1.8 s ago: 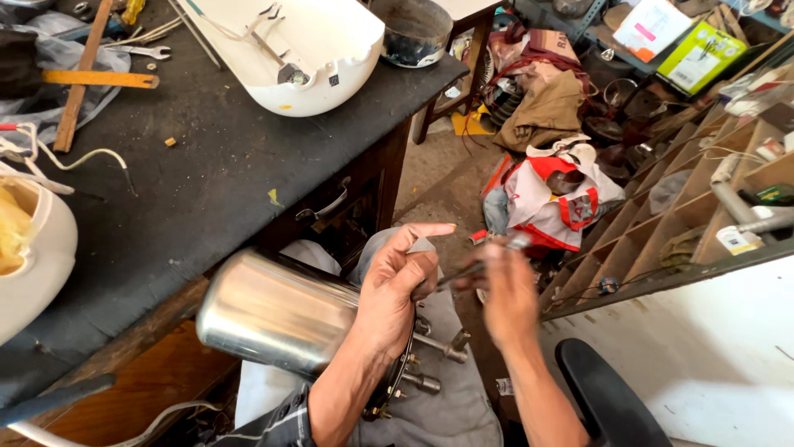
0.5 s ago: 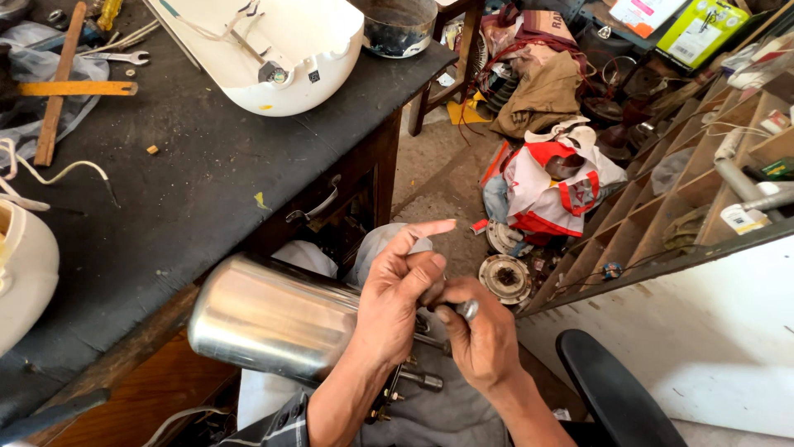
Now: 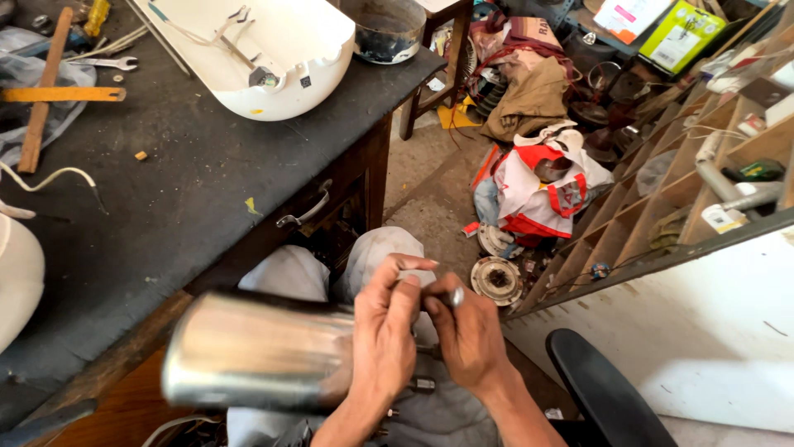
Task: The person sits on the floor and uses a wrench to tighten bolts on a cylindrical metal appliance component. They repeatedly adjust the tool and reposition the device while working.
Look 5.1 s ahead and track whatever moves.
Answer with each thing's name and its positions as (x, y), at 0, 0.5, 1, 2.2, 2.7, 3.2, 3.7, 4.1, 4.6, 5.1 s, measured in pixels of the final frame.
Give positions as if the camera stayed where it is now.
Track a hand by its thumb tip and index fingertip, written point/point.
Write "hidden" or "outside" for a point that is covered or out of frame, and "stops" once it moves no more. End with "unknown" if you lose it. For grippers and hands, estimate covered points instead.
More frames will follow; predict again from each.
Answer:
stainless steel cylindrical tank: (275, 354) (263, 386) (266, 389) (286, 384) (301, 371) (303, 366) (303, 365) (300, 363) (297, 367) (286, 364)
steel combination wrench: (444, 298) (431, 288) (429, 271) (471, 285) (439, 339) (436, 330) (432, 329) (430, 328) (428, 325) (436, 291)
left hand: (411, 275)/(431, 271) (400, 298)/(419, 288) (401, 284)/(414, 279) (400, 275)/(413, 267) (412, 266)/(424, 260) (414, 262)/(424, 257) (414, 260)/(424, 257) (414, 260)/(423, 256) (414, 266)/(425, 253) (406, 264)/(414, 240)
right hand: (431, 294)/(426, 298) (413, 287)/(416, 290) (420, 276)/(436, 232) (490, 264)/(490, 257) (435, 349)/(457, 345) (440, 330)/(458, 326) (430, 344)/(451, 336) (428, 326)/(445, 318) (433, 312)/(445, 306) (424, 280)/(434, 271)

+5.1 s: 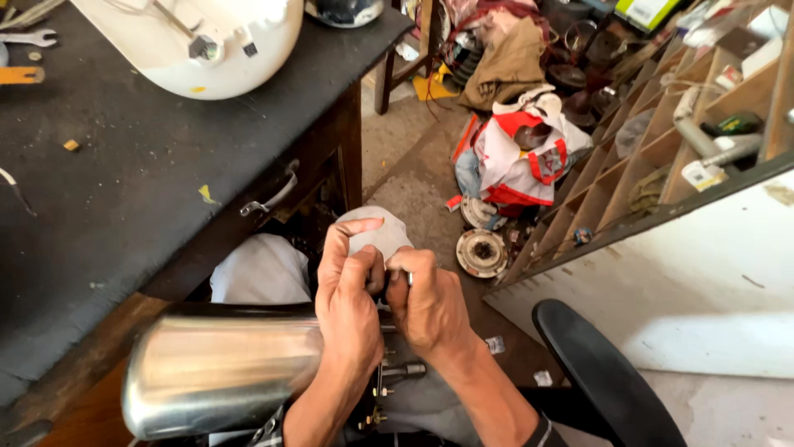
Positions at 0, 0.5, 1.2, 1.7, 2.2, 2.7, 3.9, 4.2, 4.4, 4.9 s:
stainless steel cylindrical tank: (246, 370) (242, 365) (255, 346) (260, 344) (263, 343) (262, 338) (264, 341) (267, 331) (259, 336) (255, 346)
steel combination wrench: (402, 278) (425, 300) (418, 304) (424, 301) (427, 322) (409, 262) (423, 332) (403, 246) (402, 247) (449, 272)
left hand: (369, 253)/(376, 227) (361, 225)/(368, 199) (376, 206)/(387, 182) (388, 259)/(394, 215) (381, 266)/(389, 230) (374, 273)/(370, 238) (376, 283)/(382, 250) (385, 309)/(400, 269) (366, 285)/(371, 249) (380, 221)/(392, 195)
right hand: (390, 268)/(398, 257) (444, 289)/(448, 277) (434, 295)/(438, 285) (437, 292)/(442, 281) (420, 318)/(439, 312) (413, 243)/(414, 220) (409, 329)/(418, 317) (410, 212)/(401, 234) (413, 221)/(405, 239) (472, 245)/(455, 259)

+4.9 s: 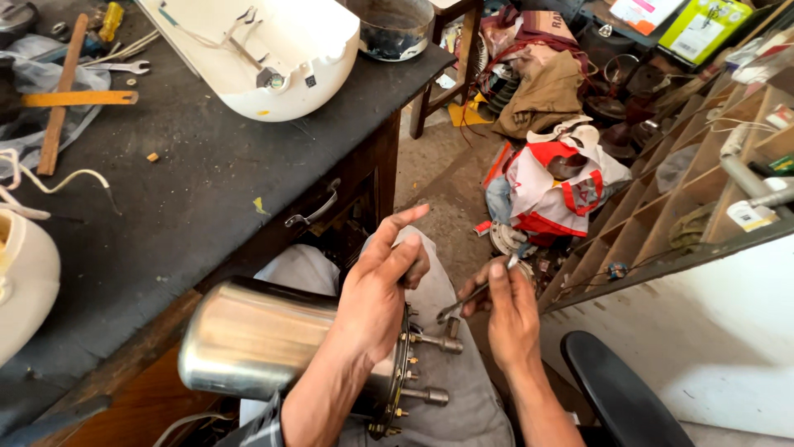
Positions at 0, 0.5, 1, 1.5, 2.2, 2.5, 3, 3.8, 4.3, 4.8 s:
steel combination wrench: (476, 292) (470, 302) (455, 314) (454, 324) (432, 384) (430, 380) (431, 371) (445, 283) (450, 366) (447, 350)
thin dark metal spanner: (404, 276) (403, 264) (398, 269) (402, 264) (406, 256) stops
left hand: (414, 237)/(427, 213) (418, 217)/(427, 211) (402, 212)/(409, 211) (414, 231)/(424, 213) (417, 230)/(430, 212) (417, 228)/(429, 210) (415, 227)/(429, 208) stops
right hand: (501, 267)/(483, 280) (490, 287)/(472, 297) (475, 301)/(458, 305) (471, 306)/(459, 305) (418, 405)/(435, 395) (412, 409)/(419, 393) (417, 383)/(423, 359) (473, 253)/(458, 268) (438, 376)/(441, 366) (433, 347)/(437, 345)

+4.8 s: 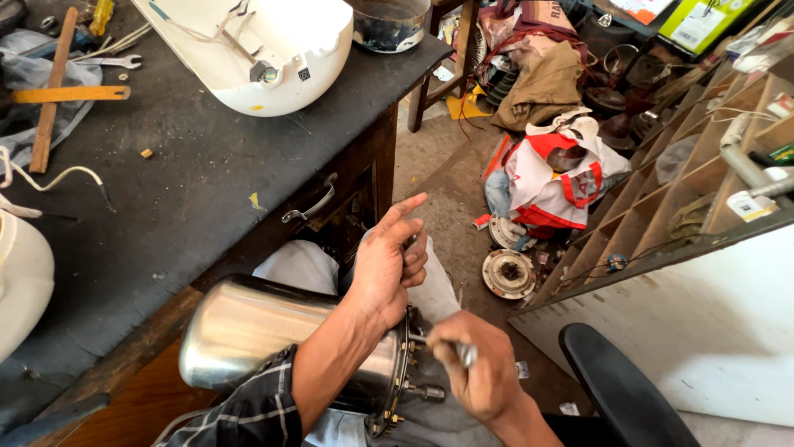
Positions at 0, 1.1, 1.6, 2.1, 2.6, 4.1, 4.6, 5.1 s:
stainless steel cylindrical tank: (289, 344) (280, 338) (282, 341) (281, 343) (286, 340) (294, 336) (304, 334) (306, 337)
steel combination wrench: (447, 344) (410, 325) (421, 292) (416, 293) (511, 295) (457, 270) (458, 354) (453, 323)
thin dark metal spanner: (407, 250) hidden hidden hidden (406, 256) hidden (429, 258) (430, 258)
left hand: (416, 224)/(426, 197) (407, 220)/(417, 189) (407, 229)/(411, 193) (412, 239)/(410, 198) (416, 233)/(420, 195) (445, 248)/(447, 199) (447, 236)/(453, 197) (445, 237)/(452, 199)
right hand: (432, 342)/(436, 340) (426, 319)/(428, 319) (435, 253)/(441, 249) (422, 245)/(421, 241) (493, 277)/(496, 275) (464, 253)/(457, 245) (453, 378)/(462, 379) (468, 327)/(474, 323)

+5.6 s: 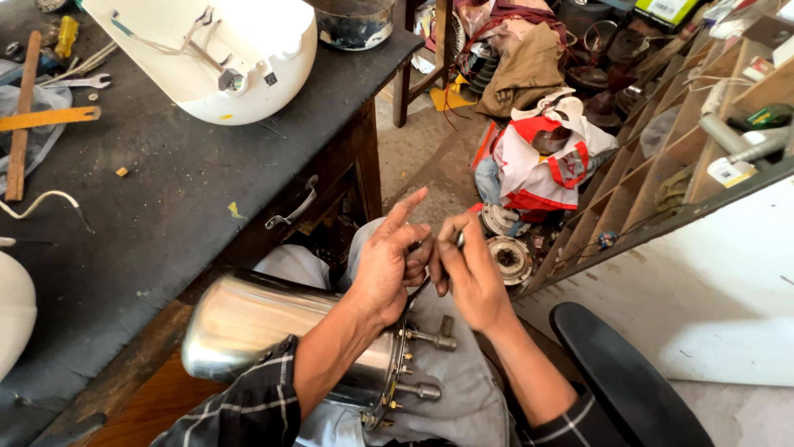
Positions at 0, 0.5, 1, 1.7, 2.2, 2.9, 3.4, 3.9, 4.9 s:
stainless steel cylindrical tank: (290, 340) (295, 342) (293, 340) (290, 344) (288, 348) (288, 359) (284, 357) (288, 351) (292, 352)
steel combination wrench: (429, 276) (426, 274) (446, 355) (435, 336) (438, 330) (443, 387) (429, 357) (429, 340) (435, 288)
thin dark metal spanner: (411, 252) (412, 254) (412, 252) (409, 255) (403, 272) (393, 302) (394, 308) hidden hidden
left hand: (423, 231)/(430, 192) (424, 234)/(428, 194) (424, 230)/(430, 194) (424, 234)/(424, 191) (427, 229)/(424, 190) (401, 270)/(408, 212) (403, 279)/(409, 215) (417, 259)/(416, 212) (427, 322)/(439, 268)
right hand: (444, 242)/(444, 245) (445, 241)/(441, 231) (440, 369)/(448, 370) (440, 335)/(452, 343) (458, 338)/(468, 344) (441, 405)/(460, 425) (441, 362)/(448, 363) (452, 327)/(455, 321) (439, 268)/(436, 253)

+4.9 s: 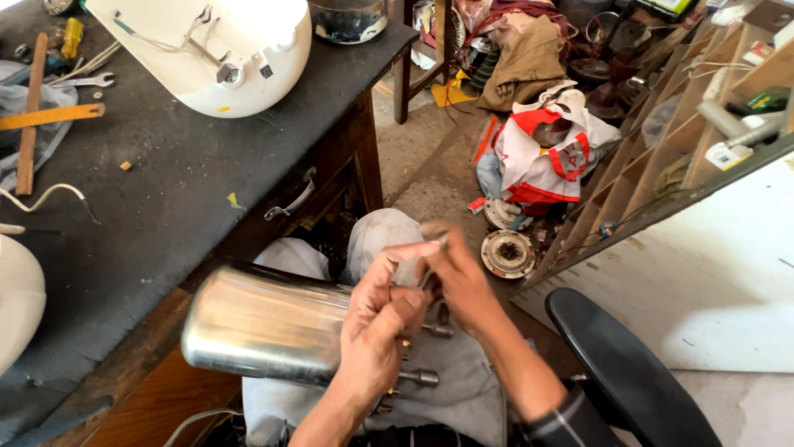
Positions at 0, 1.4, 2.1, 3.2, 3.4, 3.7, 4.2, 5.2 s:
stainless steel cylindrical tank: (288, 329) (288, 335) (292, 332) (282, 346) stops
steel combination wrench: (429, 273) (429, 267) (438, 369) (493, 269) (442, 339) (435, 331) (450, 334) (451, 340)
left hand: (417, 300)/(429, 249) (411, 292)/(426, 244) (413, 285)/(428, 240) (404, 278)/(416, 232) (416, 272)/(428, 229) (419, 275)/(433, 231) (416, 285)/(422, 240) (418, 284)/(417, 238)
right hand: (433, 254)/(430, 239) (433, 245)/(421, 238) (430, 382)/(437, 379) (493, 265)/(493, 256) (457, 348)/(471, 347) (436, 336)/(449, 332) (439, 312)/(451, 305) (437, 326)/(452, 318)

